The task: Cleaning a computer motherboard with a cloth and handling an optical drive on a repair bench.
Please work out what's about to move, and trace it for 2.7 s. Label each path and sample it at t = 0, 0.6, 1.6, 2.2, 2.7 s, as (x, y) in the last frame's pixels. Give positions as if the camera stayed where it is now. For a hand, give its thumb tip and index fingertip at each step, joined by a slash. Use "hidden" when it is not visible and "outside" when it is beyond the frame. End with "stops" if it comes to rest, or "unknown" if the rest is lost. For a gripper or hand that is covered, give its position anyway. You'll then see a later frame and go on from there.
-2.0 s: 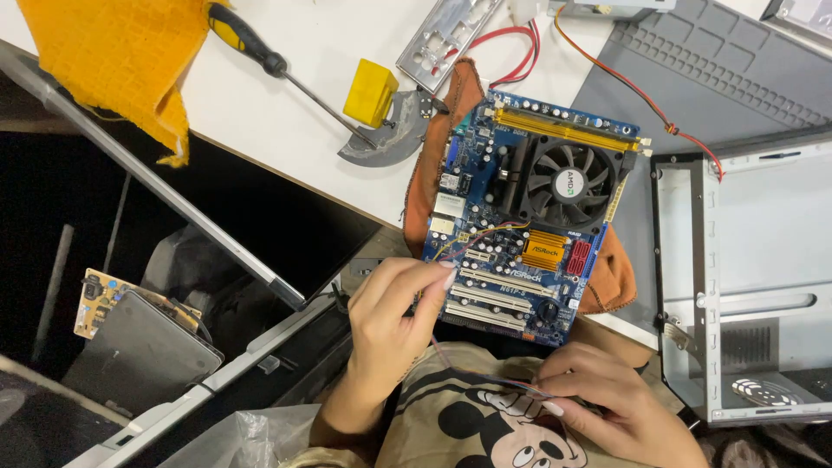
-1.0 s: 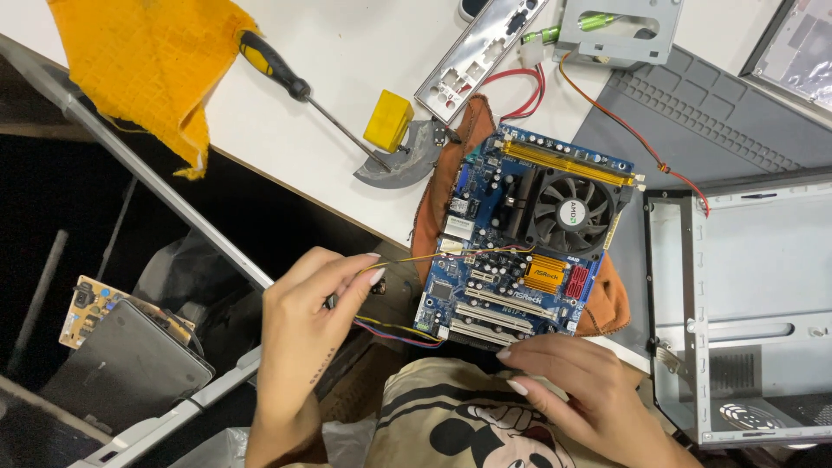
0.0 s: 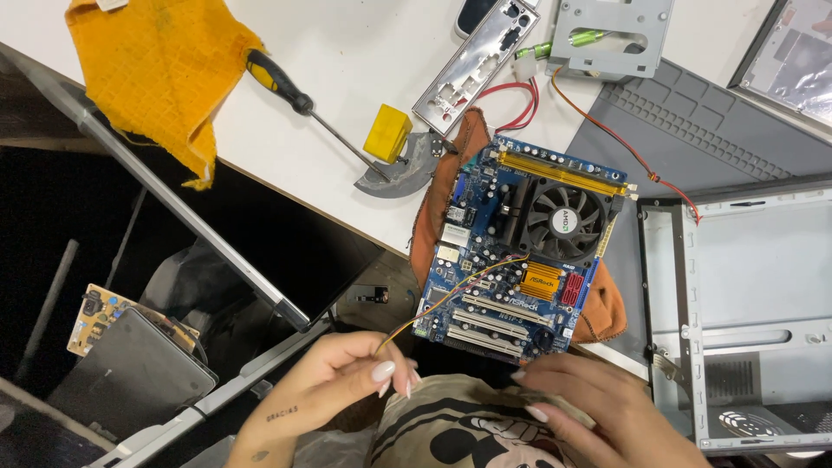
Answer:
multicolored fan cable: (410, 325) (335, 214) (456, 128) (455, 139) (451, 114)
left hand: (389, 365)/(401, 391) (301, 223)/(292, 225) (456, 164)/(460, 136) (462, 188)/(449, 113) (470, 191)/(439, 137)
right hand: (540, 409)/(518, 382) (650, 369)/(632, 323) (519, 84)/(489, 58) (514, 118)/(513, 122) (576, 26)/(530, 12)

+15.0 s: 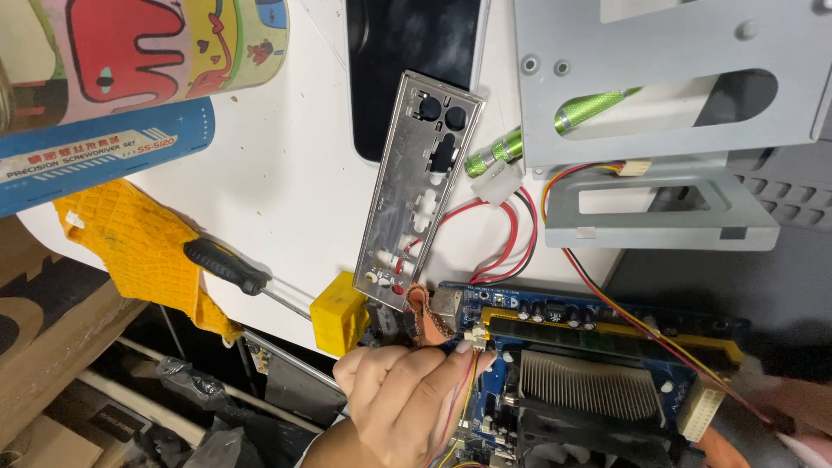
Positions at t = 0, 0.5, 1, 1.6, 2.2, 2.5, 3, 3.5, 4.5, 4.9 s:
multicolored fan cable: (458, 403) (463, 409) (458, 420) (416, 438) (421, 389) (420, 380) (419, 447) (425, 408) (395, 450) (395, 450)
left hand: (494, 353)/(465, 352) (497, 341)/(478, 351) (482, 344)/(466, 357) (466, 350)/(469, 357) (482, 329)/(481, 322) (473, 318)/(473, 323) outside/(417, 416) (412, 404)/(408, 384) outside outside

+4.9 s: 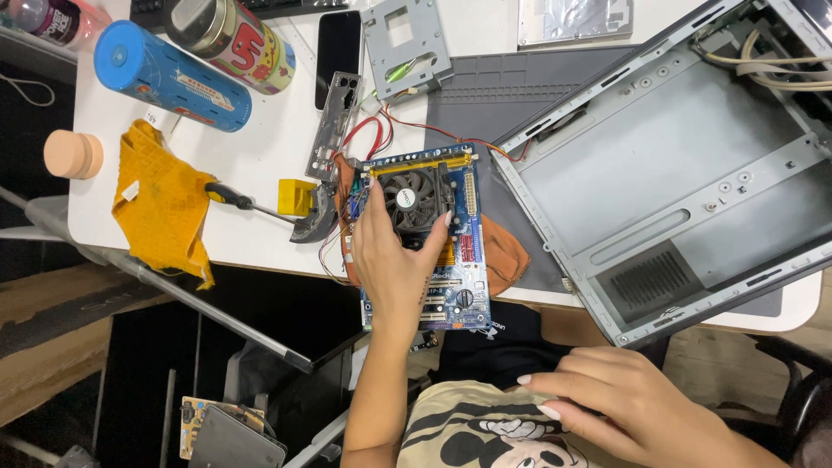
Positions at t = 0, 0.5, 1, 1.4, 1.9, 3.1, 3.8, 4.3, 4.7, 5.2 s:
silver slim optical drive: (575, 20) (575, 20) (575, 20) (575, 20) (575, 20) (575, 20) (575, 20) (575, 20) outside outside
multicolored fan cable: (322, 257) (322, 257) (322, 257) (322, 257) (322, 257) (347, 243) (320, 251) stops
left hand: (446, 218)/(375, 184) (449, 218)/(376, 191) (449, 222)/(378, 188) (384, 248)/(381, 221) (396, 269)/(391, 261) (344, 237)/(342, 226) (327, 277)/(340, 285) (351, 269)/(353, 308) (349, 263)/(374, 270) (342, 265)/(368, 256)
right hand: (552, 404)/(522, 382) (543, 392)/(521, 371) (530, 390)/(507, 371) (543, 389)/(519, 368) (528, 380)/(503, 369) (540, 363)/(516, 353) (623, 301)/(604, 287) (653, 219)/(640, 197) (597, 41)/outside (557, 57)/outside

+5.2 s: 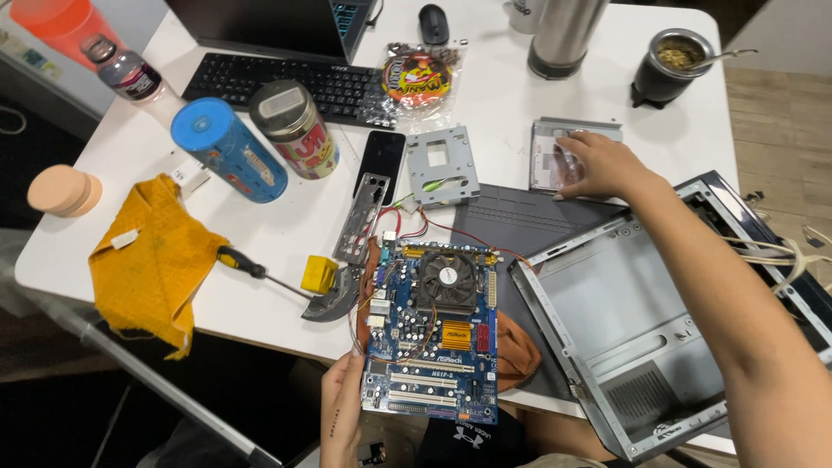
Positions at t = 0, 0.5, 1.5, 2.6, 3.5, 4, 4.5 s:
blue motherboard with CPU fan: (433, 330) (436, 325) (432, 329) (435, 333) (450, 323) (445, 320) (444, 321)
rust-orange cloth: (516, 354) (516, 354) (516, 354) (516, 354) (394, 409) (353, 420) outside
silver slim optical drive: (572, 159) (569, 159) (560, 165) (518, 196) (545, 200) stops
left hand: (359, 346)/(381, 341) (379, 394)/(391, 382) (399, 413)/(409, 391) (396, 415)/(383, 428) (390, 412)/(405, 393) (294, 443)/(319, 412) outside
right hand: (558, 198)/(558, 138) (562, 194)/(557, 139) (551, 186)/(555, 148) (507, 222)/(518, 183) (472, 416)/(453, 403) (479, 420)/(466, 396) (470, 399)/(466, 403)

